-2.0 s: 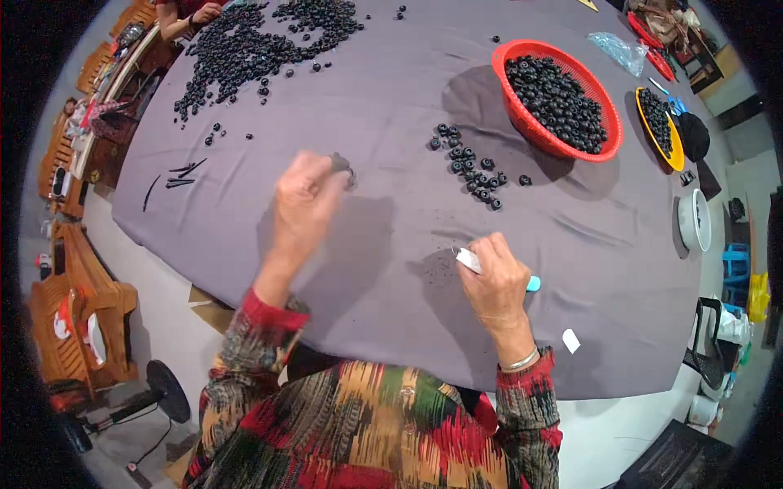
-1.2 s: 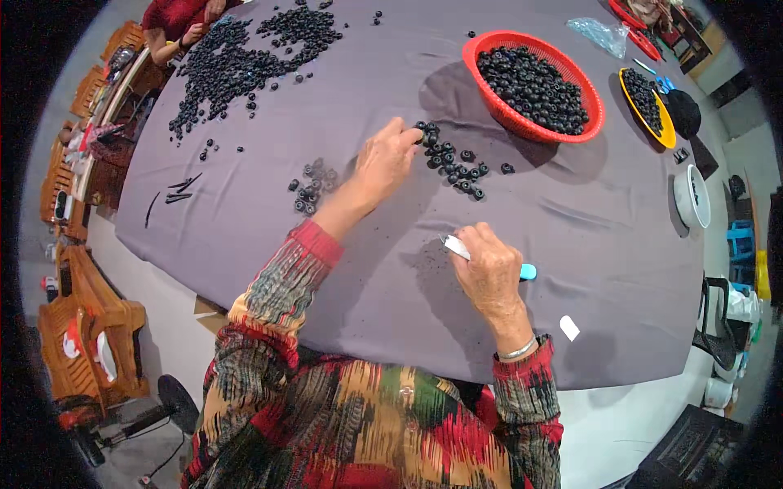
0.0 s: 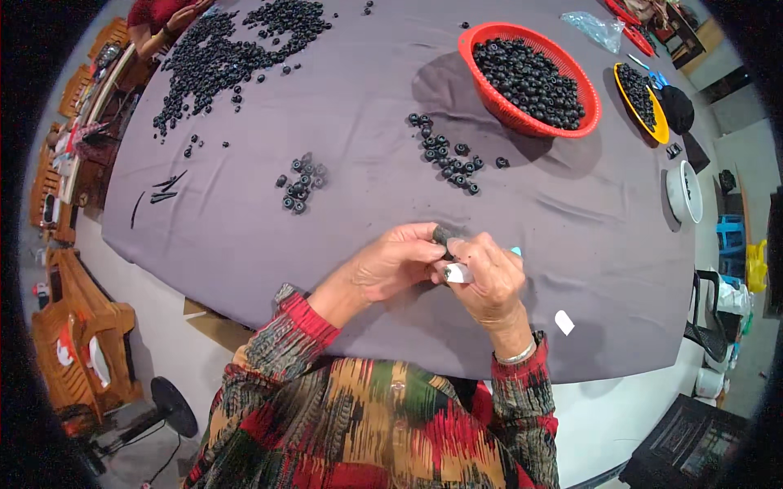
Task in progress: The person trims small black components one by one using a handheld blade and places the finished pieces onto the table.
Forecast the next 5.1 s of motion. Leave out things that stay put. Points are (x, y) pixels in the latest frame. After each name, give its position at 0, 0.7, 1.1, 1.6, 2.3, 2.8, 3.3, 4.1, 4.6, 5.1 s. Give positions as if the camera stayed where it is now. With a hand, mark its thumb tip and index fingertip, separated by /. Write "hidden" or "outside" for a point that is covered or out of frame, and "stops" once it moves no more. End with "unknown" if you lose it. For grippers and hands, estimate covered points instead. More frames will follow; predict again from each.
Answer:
white craft knife with turquoise end: (459, 274) (455, 286) (453, 290) (452, 248) (449, 249) (448, 250) (448, 250) (438, 236) (463, 226) (449, 256)
small black round component: (447, 256) (438, 239) (439, 240) (432, 230) (433, 230) (432, 229) (433, 231) (429, 224) stops
left hand: (437, 250)/(450, 244) (431, 238)/(438, 233) (433, 234)/(440, 231) (423, 226)/(436, 224) (424, 227)/(433, 229) (422, 226)/(433, 226) (424, 228)/(432, 231) (419, 224)/(426, 218) (426, 225)/(435, 222) (430, 220)/(436, 219)
right hand: (443, 259)/(452, 244) (449, 257)/(447, 237) (445, 260)/(447, 242) (441, 259)/(456, 226) (445, 254)/(449, 230) (446, 253)/(450, 232) (446, 255)/(448, 233) (440, 236)/(440, 223) (456, 230)/(462, 218) (446, 239)/(441, 219)

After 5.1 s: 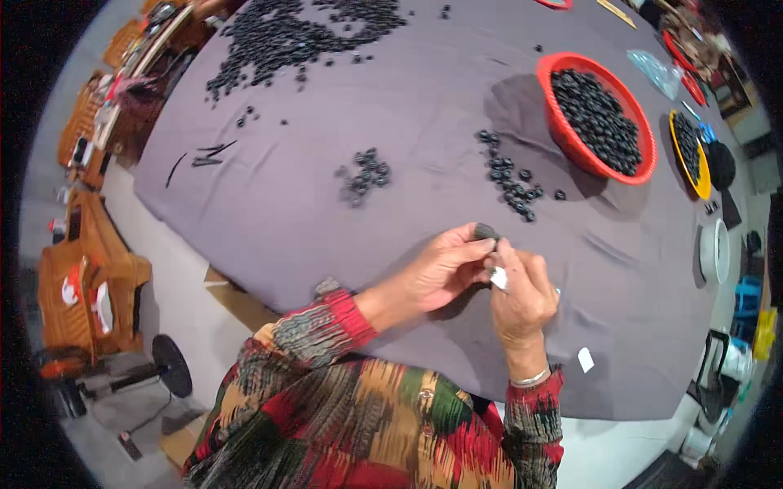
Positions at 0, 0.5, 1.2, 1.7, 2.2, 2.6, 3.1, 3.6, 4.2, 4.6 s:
white craft knife with turquoise end: (499, 279) (509, 270) (515, 263) (518, 274) (515, 288) (513, 268) (541, 278) (535, 291) (521, 285) (589, 281)
small black round component: (483, 136) (483, 136) (478, 136) (508, 253) (503, 266) (498, 256) hidden hidden hidden hidden
left hand: (487, 241)/(493, 240) (364, 171)/(360, 165) (477, 142)/(481, 124) (505, 237)/(516, 224) (494, 240)/(508, 232) (474, 207)/(484, 220) (501, 263)/(506, 273) (492, 281)/(492, 293) (463, 336)/(497, 339) (470, 297)/(529, 265)
right hand: (498, 261)/(499, 242) (505, 259)/(510, 256) (514, 257)/(519, 248) (502, 261)/(521, 241) (504, 275)/(511, 257) (508, 271)/(515, 257) (523, 268)/(519, 256) (518, 285)/(514, 278) (511, 291)/(503, 286) (560, 262)/(561, 253)

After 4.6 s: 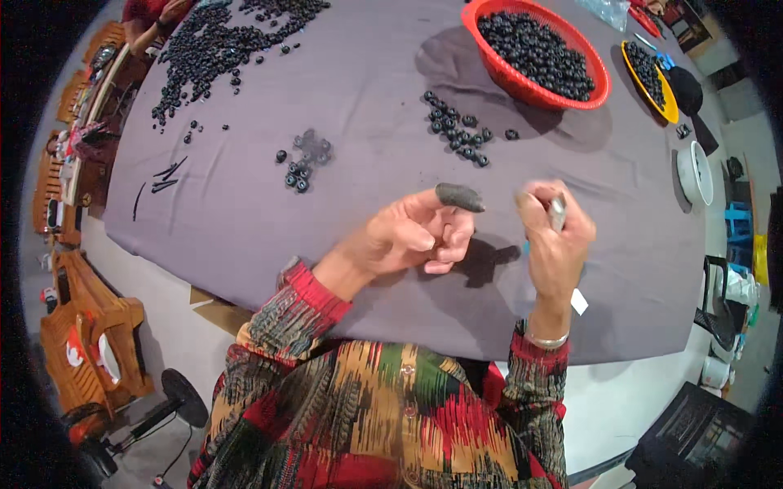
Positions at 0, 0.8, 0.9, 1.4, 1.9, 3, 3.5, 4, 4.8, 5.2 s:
white craft knife with turquoise end: (557, 214) (481, 228) (486, 229) (483, 231) (527, 206) (498, 222) (512, 235) (503, 227) (490, 234) (484, 232)
small black round component: hidden hidden hidden hidden hidden (479, 214) (476, 210) (464, 210) (468, 218) (465, 220)
left hand: (424, 250)/(483, 206) (466, 279)/(476, 178) (468, 283)/(476, 179) (464, 247)/(477, 169) (406, 187)/(451, 148) (423, 170)/(447, 160) (458, 205)/(470, 179) (453, 204)/(465, 179) (456, 212)/(468, 187) (453, 217)/(465, 182)
right hand: (520, 199)/(519, 190) (469, 211)/(478, 188) (470, 213)/(478, 192) (473, 217)/(473, 207) (515, 195)/(523, 193) (483, 221)/(482, 209) (485, 221)/(481, 201) (469, 219)/(468, 199) (464, 227)/(464, 204) (459, 227)/(459, 202)

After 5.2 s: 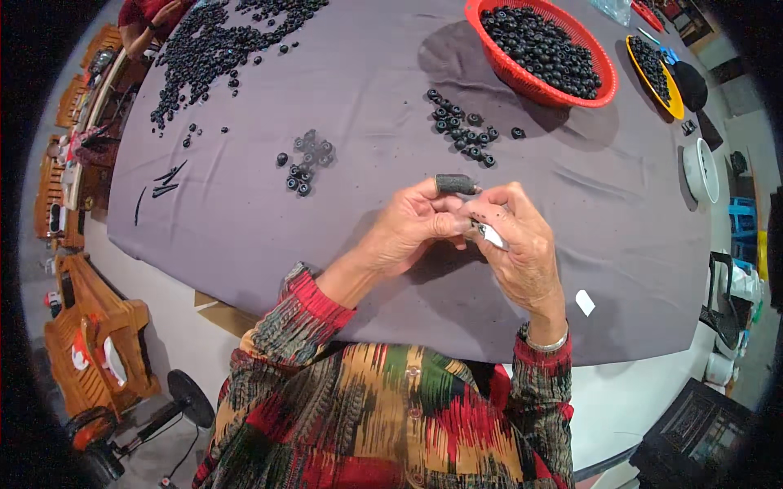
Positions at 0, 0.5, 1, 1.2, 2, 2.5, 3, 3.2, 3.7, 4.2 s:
white craft knife with turquoise end: (492, 236) (484, 253) (471, 261) (477, 257) (476, 264) (476, 271) (470, 218) (468, 212) stops
small black round component: (472, 224) (461, 209) (454, 218) (458, 222) (460, 215) (457, 205) (456, 202) (452, 196) stops
left hand: (459, 221)/(471, 183) (454, 209)/(465, 170) (448, 213)/(460, 188) (451, 217)/(465, 174) (454, 211)/(470, 176) (447, 201)/(461, 171) (443, 198)/(461, 168) (440, 190)/(459, 166) (437, 187)/(457, 174) (440, 190)/(461, 174)
right hand: (466, 231)/(466, 206) (468, 225)/(468, 202) (462, 231)/(464, 212) (464, 230)/(465, 206) (464, 229)/(467, 208) (470, 234)/(465, 214) (471, 224)/(477, 199) (473, 216)/(473, 197) stops

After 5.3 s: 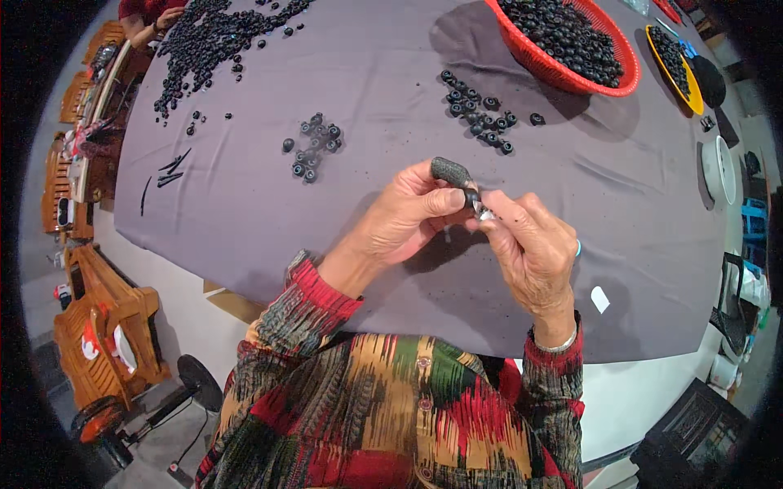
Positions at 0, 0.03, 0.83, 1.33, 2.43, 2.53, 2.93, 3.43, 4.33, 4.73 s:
white craft knife with turquoise end: (486, 215) (486, 215) (486, 216) (481, 209) (497, 235) (502, 240) (500, 212) (520, 202) (542, 181) (514, 156)
small black round component: (470, 198) (470, 197) (469, 197) (468, 195) (476, 185) (446, 182) hidden hidden hidden hidden
left hand: (458, 192)/(463, 182) (457, 192)/(462, 182) (453, 190)/(464, 184) (455, 192)/(463, 183) (464, 181)/(468, 167) (430, 178)/(425, 163) (300, 147)/(289, 130) outside outside (410, 159)/(414, 121)
right hand: (480, 221)/(489, 196) (479, 221)/(488, 196) (479, 224)/(485, 197) (484, 210)/(484, 188) (489, 202)/(484, 188) (489, 203)/(486, 193) (492, 196)/(491, 190) (509, 185)/(513, 176) (536, 173)/(541, 162) (507, 157)/(512, 142)

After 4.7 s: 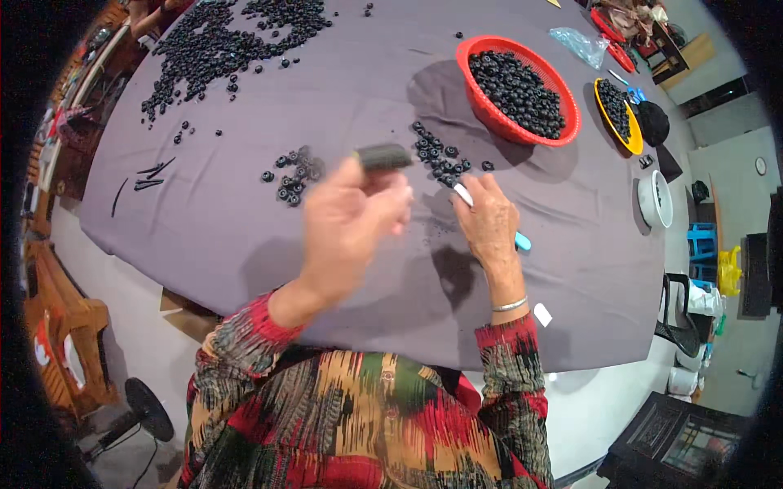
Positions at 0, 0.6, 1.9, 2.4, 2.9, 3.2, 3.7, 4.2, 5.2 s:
white craft knife with turquoise end: (465, 196) (465, 236) (456, 261) (445, 226) (444, 230) (441, 231) (440, 225) (460, 243) (484, 208)
small black round component: (455, 185) (448, 220) (437, 218) (432, 210) (434, 216) (432, 217) (435, 219) (430, 214) hidden
left hand: (398, 189)/(403, 161) (439, 213)/(445, 202) (428, 217)/(433, 205) (421, 212)/(425, 200) (422, 215)/(427, 207) (420, 216)/(425, 210) (425, 220)/(430, 215) (425, 213)/(435, 189) (312, 176)/(310, 169)
right hand: (459, 197)/(464, 184) (444, 227)/(446, 210) (437, 238)/(446, 219) (444, 231)/(450, 213) (444, 233)/(447, 214) (443, 234)/(444, 219) (443, 226)/(441, 215) (443, 235)/(449, 208) (480, 206)/(485, 201)

